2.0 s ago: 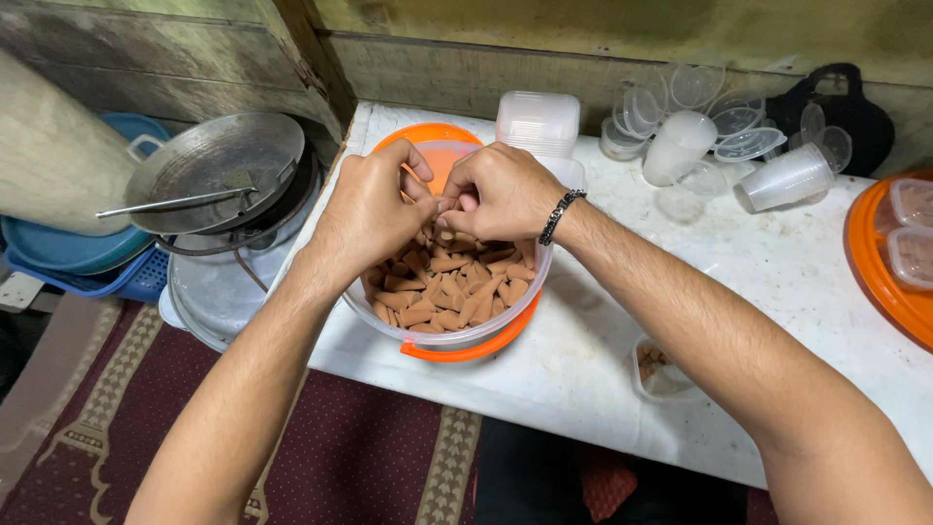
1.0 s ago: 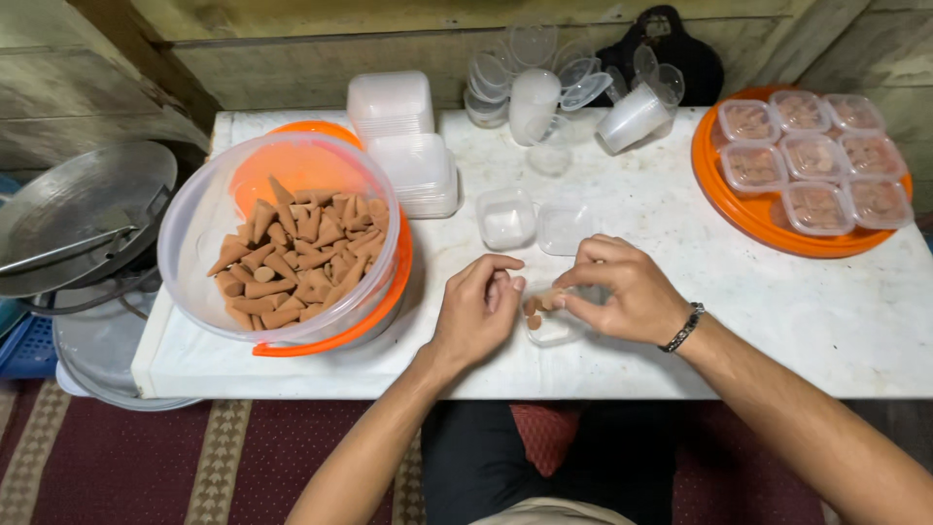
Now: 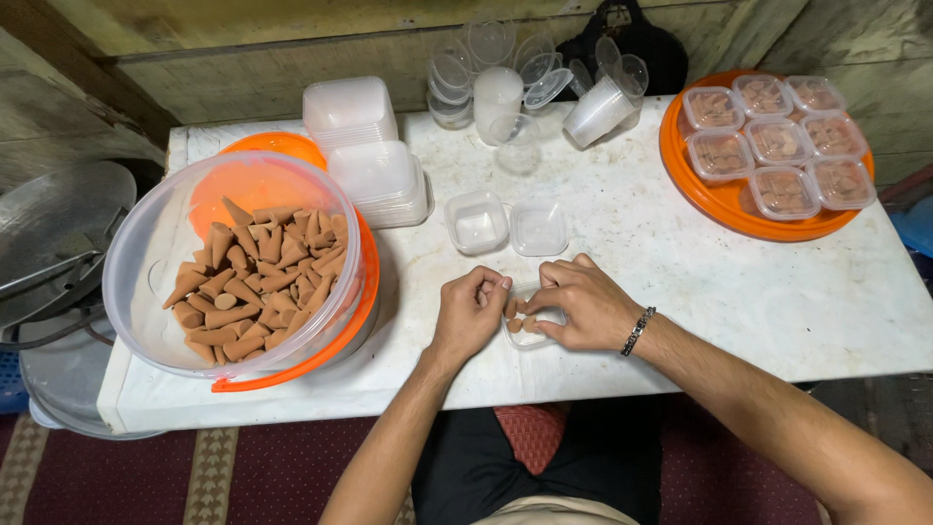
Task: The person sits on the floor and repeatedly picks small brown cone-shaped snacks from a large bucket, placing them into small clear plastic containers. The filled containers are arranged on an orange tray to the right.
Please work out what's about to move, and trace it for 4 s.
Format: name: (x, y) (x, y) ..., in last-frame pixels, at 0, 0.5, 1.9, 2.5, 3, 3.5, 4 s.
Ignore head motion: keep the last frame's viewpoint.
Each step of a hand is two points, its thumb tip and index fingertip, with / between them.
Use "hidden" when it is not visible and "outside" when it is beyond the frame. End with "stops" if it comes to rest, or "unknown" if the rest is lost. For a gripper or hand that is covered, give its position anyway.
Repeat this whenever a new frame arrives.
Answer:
left hand: (506, 281)/(506, 289) (508, 285)/(507, 292) (293, 303)/(300, 295) (217, 243)/(231, 231) (174, 218)/(192, 221) (182, 219)/(198, 232) (182, 221)/(198, 233)
right hand: (536, 328)/(534, 316) (534, 323)/(539, 315) (364, 282)/(360, 257) (264, 225)/(250, 225) (278, 238)/(288, 232) (271, 243)/(278, 243) (253, 244)/(255, 257)

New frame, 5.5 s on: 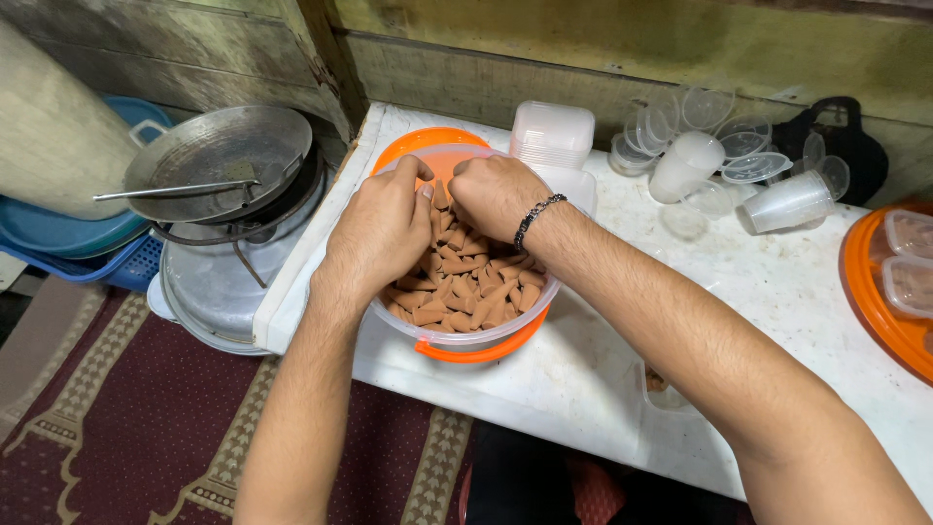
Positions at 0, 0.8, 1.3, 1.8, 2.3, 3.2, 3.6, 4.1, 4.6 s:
brown cone-shaped snack: hidden (621, 302) (694, 385) (713, 383) (693, 375) (684, 375) (686, 374) (681, 375) hidden
left hand: (423, 191)/(426, 181) (624, 343)/(628, 307) (722, 398)/(722, 385) (711, 391)/(709, 381) (660, 371)/(671, 337) (668, 371)/(672, 341) (671, 371)/(672, 339) (654, 354)/(672, 338) (655, 356)/(671, 347)
right hand: (463, 208)/(468, 200) (646, 298)/(644, 281) (712, 376)/(704, 370) (726, 392)/(722, 377) (712, 397)/(712, 393) (695, 393)/(695, 389) (694, 392)/(696, 389) (679, 393)/(686, 384) (652, 388)/(664, 368)

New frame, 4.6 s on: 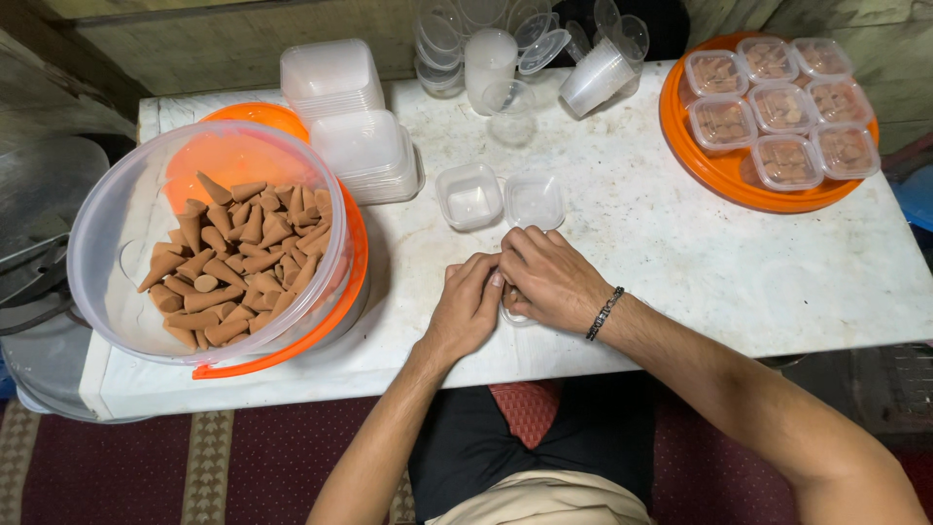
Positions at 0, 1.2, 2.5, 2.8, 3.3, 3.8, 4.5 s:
left hand: (497, 276)/(513, 261) (491, 286)/(497, 258) (89, 204)/(81, 154) (86, 208)/(83, 159) (92, 207)/(92, 161) (71, 209)/(62, 160) (78, 208)/(66, 163)
right hand: (515, 303)/(515, 282) (521, 292)/(531, 278) (239, 264)/(222, 256) (245, 267)/(233, 255) (200, 268)/(200, 273) (238, 241)/(243, 221) (196, 269)/(219, 271)

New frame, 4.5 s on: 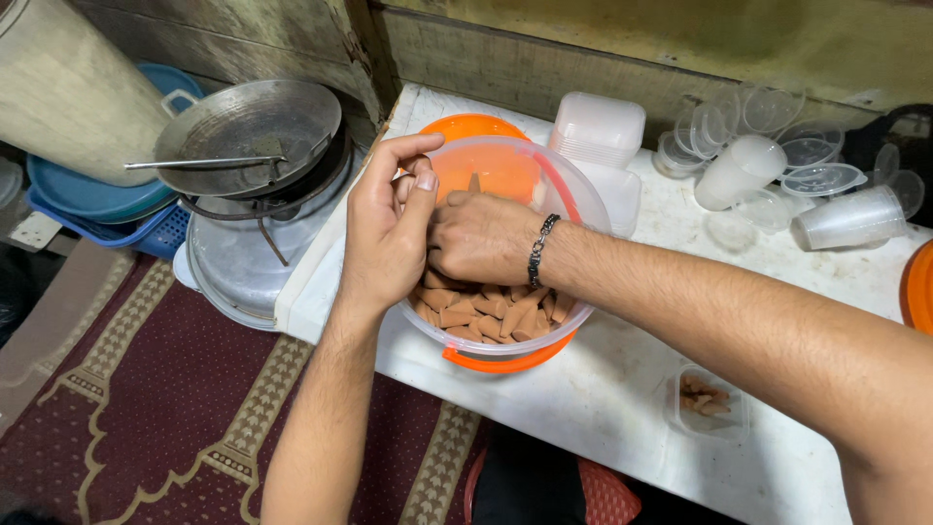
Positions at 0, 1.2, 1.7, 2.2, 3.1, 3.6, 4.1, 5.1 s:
brown cone-shaped snack: hidden (692, 353) (752, 420) (750, 416) (706, 411) (701, 411) stops
left hand: (424, 176)/(436, 139) (706, 412)/(721, 372) (788, 441)/(805, 420) (755, 430)/(744, 410) (698, 379)/(711, 363) stops
right hand: (434, 247)/(452, 258) (726, 361)/(711, 343) (769, 427)/(742, 424) (792, 434)/(791, 418) (731, 429)/(724, 424) (723, 429)/(718, 425) (724, 432)/(713, 423) (734, 452)/(705, 433)

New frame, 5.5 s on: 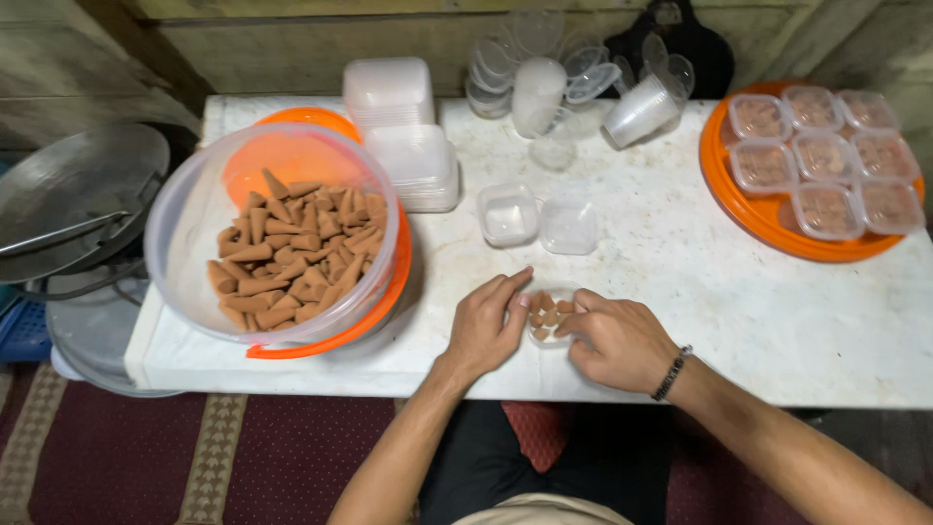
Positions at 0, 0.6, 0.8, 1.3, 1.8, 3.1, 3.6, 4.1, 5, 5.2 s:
brown cone-shaped snack: hidden hidden hidden hidden hidden (300, 237) (545, 276) (570, 321) (560, 334) (560, 332)
left hand: (524, 296)/(532, 273) (250, 256)/(269, 219) (234, 214)/(265, 200) (212, 215)/(255, 188) (210, 216)/(251, 188) (162, 214)/(183, 177) (485, 286)/(501, 267) (523, 281)/(533, 264) stops
right hand: (582, 346)/(565, 341) (468, 257)/(430, 257) (393, 223)/(369, 219) (359, 235)/(361, 233) (364, 245)/(363, 240) (312, 251)/(315, 242) (543, 278)/(532, 265) (582, 322)/(577, 316) (569, 338)/(568, 342) (567, 335)/(565, 338)

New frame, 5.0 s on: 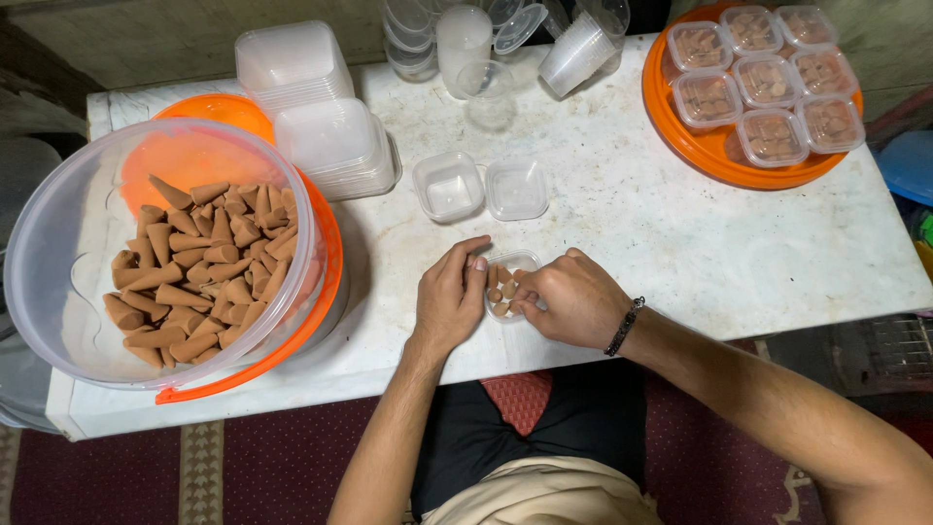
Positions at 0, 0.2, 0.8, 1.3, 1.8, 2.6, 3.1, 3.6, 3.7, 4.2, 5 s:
left hand: (477, 260)/(489, 238) (477, 260)/(488, 239) (478, 259)/(490, 238) (428, 316)/(433, 291) (110, 226)/(131, 202) (207, 222)/(205, 217) (198, 217)/(191, 218) (133, 230)/(130, 229) (136, 233)/(133, 228) (145, 237)/(142, 234) (137, 230)/(134, 225)
right hand: (531, 306)/(531, 310) (528, 303)/(528, 306) (546, 283)/(543, 282) (507, 263)/(501, 258) (253, 205)/(243, 207) (224, 180)/(215, 186) (221, 179)/(212, 185) (217, 170)/(197, 182) (216, 182)/(203, 188) (274, 230)/(266, 206) (222, 227)/(200, 210)

